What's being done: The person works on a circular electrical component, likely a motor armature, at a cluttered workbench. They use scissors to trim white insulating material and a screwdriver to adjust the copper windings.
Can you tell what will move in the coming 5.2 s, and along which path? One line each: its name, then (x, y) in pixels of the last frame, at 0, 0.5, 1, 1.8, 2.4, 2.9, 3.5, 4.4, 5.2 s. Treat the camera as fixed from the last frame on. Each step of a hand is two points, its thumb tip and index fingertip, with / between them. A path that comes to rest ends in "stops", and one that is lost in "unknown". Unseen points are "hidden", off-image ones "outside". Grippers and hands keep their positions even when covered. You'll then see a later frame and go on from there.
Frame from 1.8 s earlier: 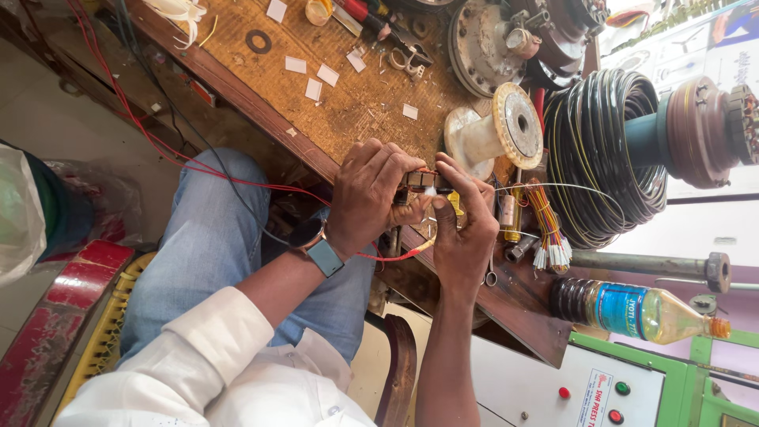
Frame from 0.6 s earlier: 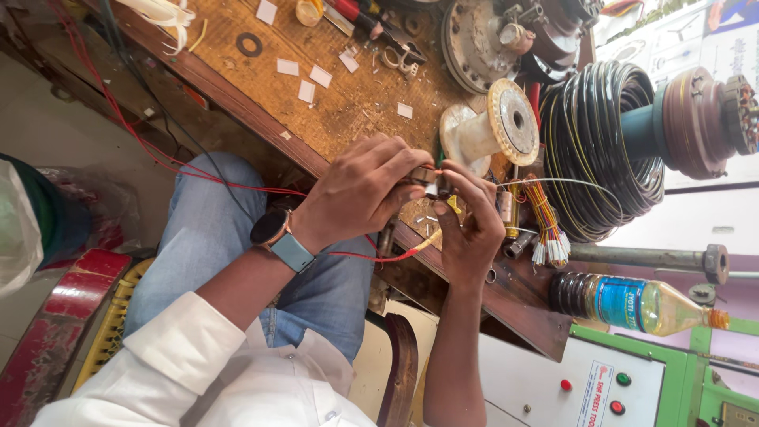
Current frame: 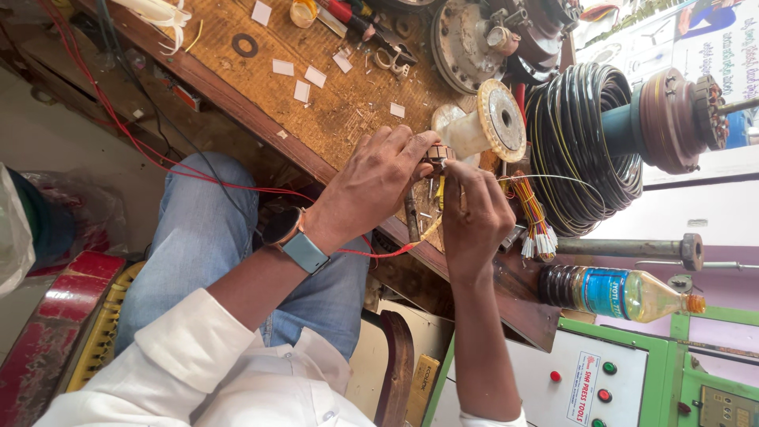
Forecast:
copper-wound motor stator: (432, 159) (417, 167) (426, 160) (433, 135) (418, 144) (425, 150) (414, 146) stops
small white insulation piece: (440, 166) hidden hidden (448, 146) (420, 160) (423, 188) (426, 219) (421, 249) (453, 260)
metal scissors: (502, 229) (502, 229) (502, 229) (502, 229) (502, 229) (502, 229) (502, 229) (482, 273) (438, 302)
left hand: (430, 169)/(436, 133) (404, 175)/(430, 143) (431, 157)/(451, 127) (440, 147)/(456, 116) (415, 154)/(433, 127) (405, 154)/(439, 129) (420, 219)/(426, 192) (417, 243)/(421, 241) (455, 256)/(454, 250)
right hand: (449, 172)/(452, 158) (444, 185)/(433, 169) (449, 169)/(450, 153) (450, 158)/(464, 129) (440, 188)/(431, 178) (430, 166)/(424, 166) (426, 226)/(419, 222) (481, 309)/(503, 288) (426, 368)/(380, 304)

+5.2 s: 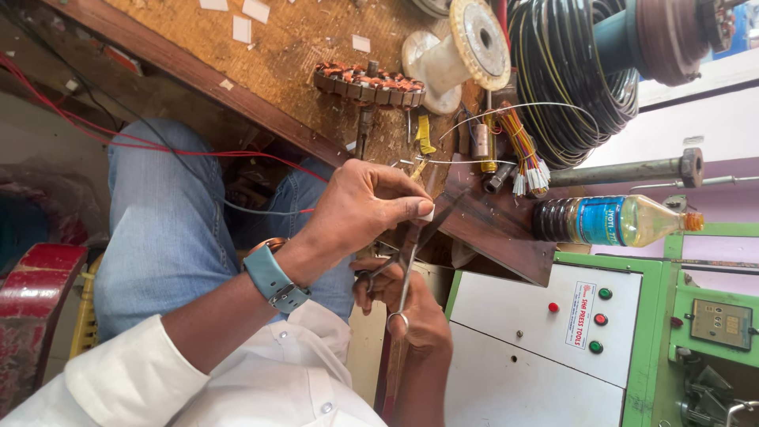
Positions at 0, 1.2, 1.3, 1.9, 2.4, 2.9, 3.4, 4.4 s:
small white insulation piece: (427, 213) (406, 203) (404, 200) (386, 172) (410, 216) (420, 222) (416, 212) (405, 188)
metal scissors: (404, 263) (395, 257) (394, 255) (425, 253) (489, 231) (499, 230) (512, 230) (396, 235)
left hand: (428, 209)/(428, 202) (406, 193)/(405, 197) (404, 190)/(403, 195) (384, 174)/(388, 176) (406, 220)/(402, 223) (413, 217)/(413, 215) (432, 224)/(433, 211) (401, 177)/(402, 176)
right hand: (405, 331)/(357, 268) (386, 334)/(347, 290) (387, 333)/(348, 290) (417, 329)/(371, 275) (419, 225)/(436, 203) (439, 235)/(450, 211) (430, 236)/(444, 220) (396, 326)/(343, 271)

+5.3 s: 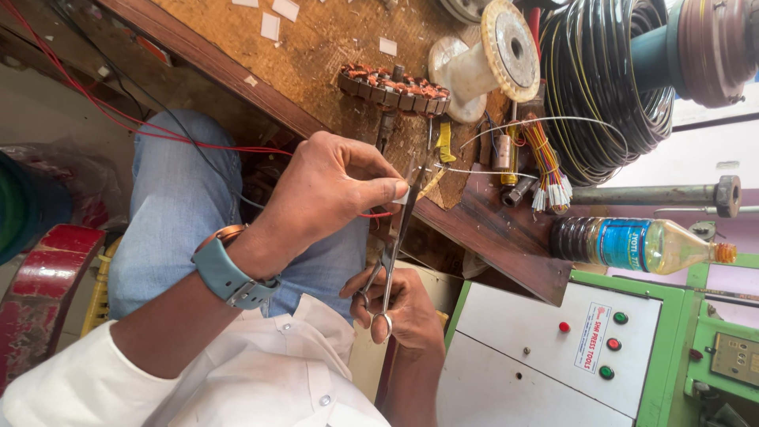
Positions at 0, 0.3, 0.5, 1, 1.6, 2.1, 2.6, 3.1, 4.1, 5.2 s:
copper-wound motor stator: (394, 90) (394, 90) (394, 90) (394, 90) (394, 90) (394, 90) (394, 90) (423, 97) (412, 75) (411, 81)
small white insulation piece: (402, 196) (403, 196) (393, 164) (374, 168) (400, 178) (400, 194) (427, 223) (487, 188) (433, 109) (442, 78)
metal scissors: (395, 247) (394, 245) (442, 248) (493, 207) (508, 213) (491, 222) stops
left hand: (400, 187)/(402, 185) (399, 188)/(400, 189) (390, 166)/(392, 163) (371, 177)/(366, 173) (391, 179)/(400, 168) (387, 191)/(397, 195) (413, 224)/(419, 229) (415, 91)/(475, 58) (434, 100)/(455, 50) (426, 95)/(435, 58)
right hand: (386, 335)/(349, 295) (370, 327)/(354, 300) (409, 304)/(408, 266) (479, 228)/(489, 205) (484, 248)/(495, 223) (502, 201)/(510, 179) (442, 222)/(434, 215) (490, 196)/(493, 183) (434, 108)/(444, 110) (451, 83)/(459, 77)

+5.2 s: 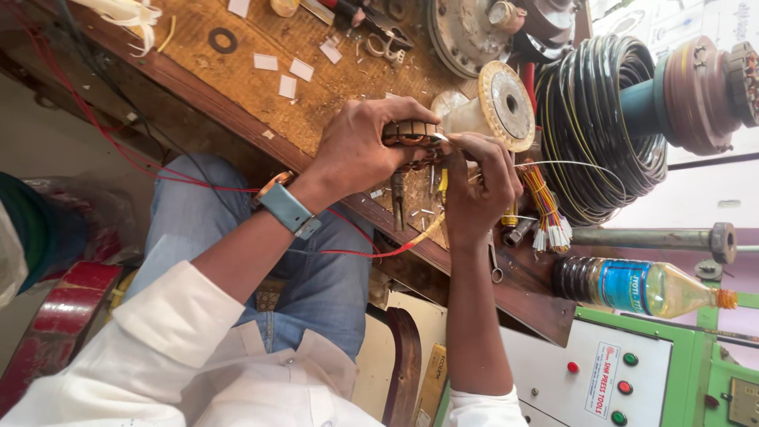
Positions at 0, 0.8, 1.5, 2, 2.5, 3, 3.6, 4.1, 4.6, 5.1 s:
copper-wound motor stator: (412, 139) (414, 142) (416, 151) (428, 153) (428, 148) (431, 151) (416, 182) (410, 183) (413, 188) (415, 198)
small white insulation piece: (440, 138) (439, 147) (440, 153) (438, 157) (433, 154) (424, 173) (415, 192) (413, 195) (413, 203) hidden
left hand: (426, 152)/(434, 120) (434, 157)/(444, 125) (434, 152)/(445, 103) (418, 165)/(432, 143) (404, 159)/(432, 130) (415, 163)/(418, 141) (403, 197)/(420, 168) (408, 201)/(405, 160) (411, 204)/(405, 166) (411, 212)/(407, 176)
right hand: (448, 141)/(455, 138) (451, 152)/(453, 140) (447, 157)/(446, 146) (452, 162)/(453, 157) (449, 168)/(438, 154) (444, 163)/(436, 149) (416, 196)/(453, 167) (411, 197)/(434, 166) (412, 203)/(432, 170) (419, 208)/(432, 182)

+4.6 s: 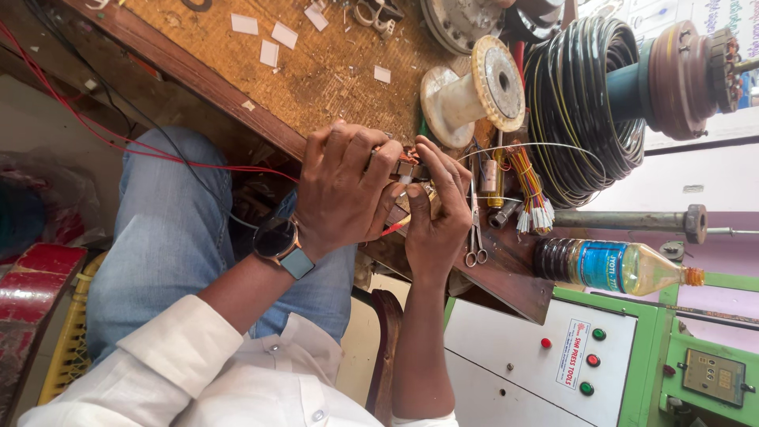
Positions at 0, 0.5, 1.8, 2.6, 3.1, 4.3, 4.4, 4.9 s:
copper-wound motor stator: (403, 165) (405, 175) (398, 178) (408, 158) (411, 162) (420, 162) (421, 164) (414, 164)
green-handled screwdriver: (423, 127) (423, 127) (423, 127) (435, 105) (510, 189) (496, 181) (498, 183) (503, 169)
left hand: (403, 181)/(397, 140) (403, 189)/(399, 151) (379, 188)/(391, 162) (398, 178)/(411, 141) (411, 188)/(410, 139) (395, 178)/(422, 144) (397, 175)/(438, 143) (397, 169)/(428, 150)
right hand: (404, 180)/(424, 145) (411, 184)/(423, 158) (462, 169)/(454, 153) (432, 115)/(448, 88) (511, 191)/(538, 167) (493, 180)/(502, 164) (486, 179)/(483, 163) (468, 158)/(482, 141)

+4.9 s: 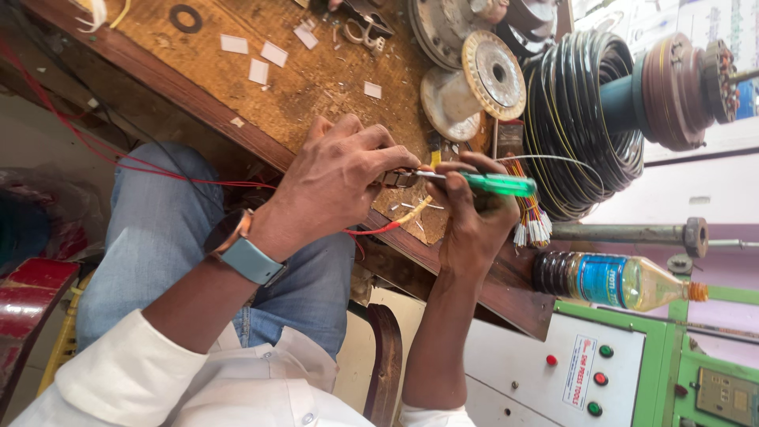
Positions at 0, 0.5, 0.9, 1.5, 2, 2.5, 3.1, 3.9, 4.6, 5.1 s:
copper-wound motor stator: (398, 177) (392, 178) (392, 178) (395, 174) (391, 172) (398, 169) (400, 165) (404, 165) (403, 159) (397, 162)
green-handled screwdriver: (483, 181) (478, 185) (484, 207) (470, 205) (478, 190) (482, 187) (479, 220) (451, 234) (453, 234) (452, 139)
left hand: (382, 182)/(412, 163) (377, 185)/(414, 156) (377, 185)/(399, 163) (383, 181)/(408, 160) (385, 189)/(414, 168) (397, 184)/(416, 160) (398, 186)/(412, 157) (393, 173)/(417, 151) (402, 173)/(427, 154) (390, 195)/(404, 159)
right hand: (452, 171)/(467, 154) (449, 171)/(467, 155) (465, 196)/(475, 182) (451, 193)/(461, 184) (444, 175)/(460, 163) (446, 181)/(463, 166) (473, 211)/(467, 194) (429, 211)/(439, 198) (428, 206)/(434, 197) (462, 143)/(455, 142)

